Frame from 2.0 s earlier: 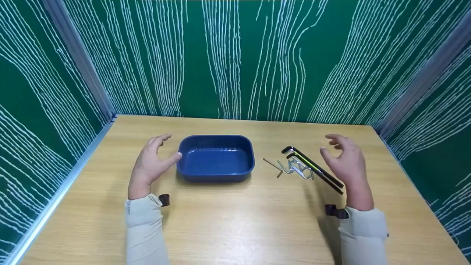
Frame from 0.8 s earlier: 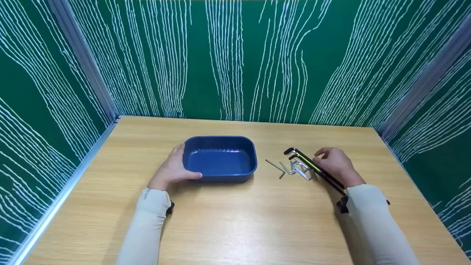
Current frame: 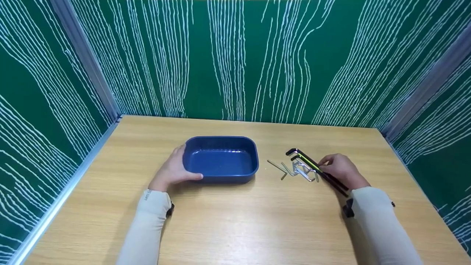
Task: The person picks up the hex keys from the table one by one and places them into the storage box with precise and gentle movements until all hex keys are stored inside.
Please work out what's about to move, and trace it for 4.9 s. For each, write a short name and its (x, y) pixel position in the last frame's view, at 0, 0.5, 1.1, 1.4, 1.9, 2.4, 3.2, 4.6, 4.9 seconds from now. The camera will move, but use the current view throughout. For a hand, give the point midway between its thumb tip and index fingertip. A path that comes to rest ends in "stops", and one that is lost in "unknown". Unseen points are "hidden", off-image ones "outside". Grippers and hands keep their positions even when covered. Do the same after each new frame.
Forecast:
large black hex key: (316, 165) (317, 163) (317, 162) (317, 160) (318, 157) (315, 154) (309, 150) (279, 138) (272, 139)
right hand: (328, 165) (330, 164) (330, 164) (331, 163) (331, 161) (329, 157) (321, 151) (293, 140) (285, 140)

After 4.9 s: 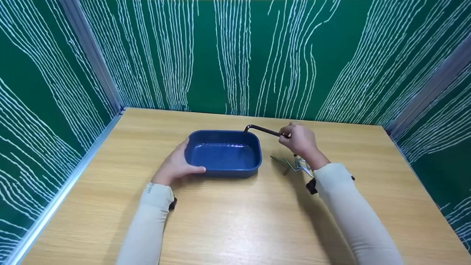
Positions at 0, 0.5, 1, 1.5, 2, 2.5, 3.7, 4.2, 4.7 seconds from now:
large black hex key: (276, 134) (263, 135) (249, 141) (237, 146) (228, 148) (223, 151) (221, 156) stops
right hand: (289, 135) (277, 137) (264, 140) (253, 144) (243, 148) (238, 150) (235, 155) (235, 156) (232, 152)

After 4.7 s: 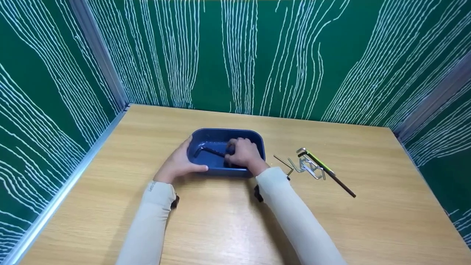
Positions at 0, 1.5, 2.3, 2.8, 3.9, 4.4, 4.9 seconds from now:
right hand: (236, 151) (239, 141) (257, 134) (272, 133) (285, 145) (288, 151) (290, 157)

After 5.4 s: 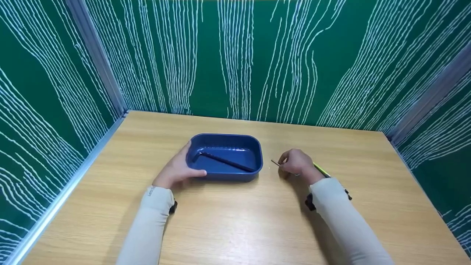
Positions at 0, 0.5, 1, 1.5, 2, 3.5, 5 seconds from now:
thin brassy-silver hex key: (281, 166) (281, 167) (280, 163) (278, 155) (274, 147) (251, 143) (238, 157)
right hand: (288, 166) (289, 168) (287, 163) (285, 153) (281, 146) (260, 142) (246, 157)

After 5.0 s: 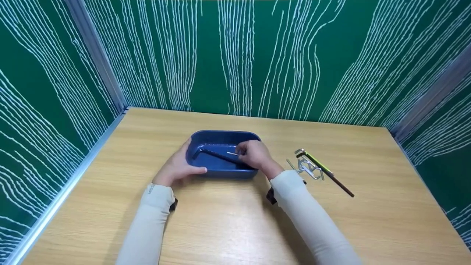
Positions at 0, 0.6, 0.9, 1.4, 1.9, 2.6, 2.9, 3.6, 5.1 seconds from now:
thin brassy-silver hex key: (238, 155) (240, 160) (239, 161) (239, 161) (239, 161) (238, 162) (238, 162) (237, 165) (237, 167)
right hand: (247, 154) (250, 157) (249, 157) (249, 157) (249, 158) (248, 158) (248, 158) (247, 160) (252, 144)

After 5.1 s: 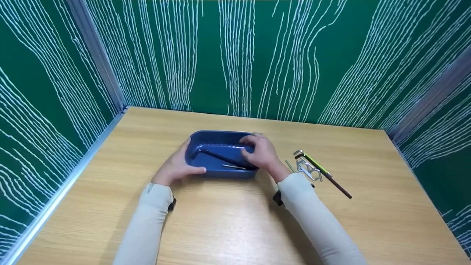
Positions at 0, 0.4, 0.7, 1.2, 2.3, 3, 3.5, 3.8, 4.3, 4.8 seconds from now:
right hand: (251, 145) (258, 143) (267, 142) (280, 147) (299, 162) (301, 170) (301, 169) (301, 169) (301, 163) (297, 162)

